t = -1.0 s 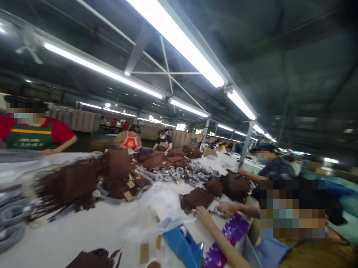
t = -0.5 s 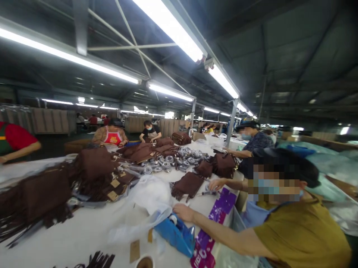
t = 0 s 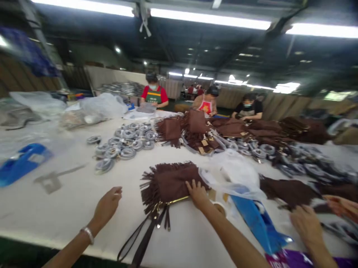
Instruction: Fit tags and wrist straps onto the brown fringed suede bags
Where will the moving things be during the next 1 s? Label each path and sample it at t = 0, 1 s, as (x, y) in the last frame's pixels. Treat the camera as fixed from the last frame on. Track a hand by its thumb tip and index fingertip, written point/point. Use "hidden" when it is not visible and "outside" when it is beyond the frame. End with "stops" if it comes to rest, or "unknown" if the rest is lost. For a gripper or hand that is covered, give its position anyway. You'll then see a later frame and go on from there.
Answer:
left hand: (120, 193)/(121, 191) (132, 214)/(142, 206)
right hand: (190, 194)/(183, 185) (171, 198)/(163, 194)

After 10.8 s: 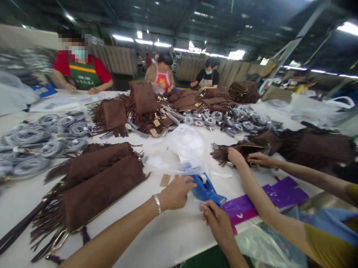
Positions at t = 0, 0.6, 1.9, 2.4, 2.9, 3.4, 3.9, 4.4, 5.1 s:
brown fringed suede bag: (102, 193) (102, 193) (102, 193) (101, 190) (96, 199) (84, 207) (88, 205) stops
small clear plastic wrap piece: (200, 206) (146, 233) outside outside outside outside outside outside outside
left hand: (185, 195)/(197, 187) (148, 234)/(145, 240) outside outside outside outside outside outside outside
right hand: (202, 205)/(201, 210) (173, 209)/(170, 199) outside (60, 249)/(70, 251) outside outside outside outside outside

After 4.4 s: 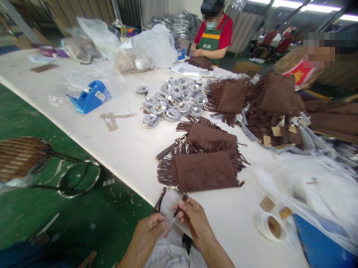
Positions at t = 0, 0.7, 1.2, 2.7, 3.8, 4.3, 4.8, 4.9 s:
brown fringed suede bag: (205, 171) (206, 172) (197, 181) stops
small clear plastic wrap piece: (169, 218) (178, 217) (161, 223) (167, 224) (169, 228) (169, 221) (172, 216) (173, 216)
left hand: (168, 220)/(167, 229) (181, 217)/(178, 221) (163, 228)/(159, 235) (168, 219)/(171, 228) (172, 225)/(177, 236) (177, 222)/(173, 231) (179, 217)/(175, 225) (178, 217)/(175, 224)
right hand: (180, 200)/(181, 203) (181, 202)/(185, 208) (176, 207)/(175, 215) (176, 207)/(175, 215) (179, 208)/(175, 217) (178, 209)/(176, 217) (181, 210)/(176, 217) (184, 212)/(178, 217)

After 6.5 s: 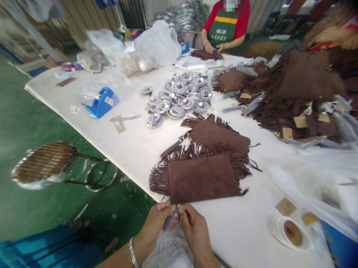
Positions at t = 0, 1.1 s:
small clear plastic wrap piece: (170, 220) (168, 227)
left hand: (177, 207)/(177, 214) (171, 213)/(174, 216)

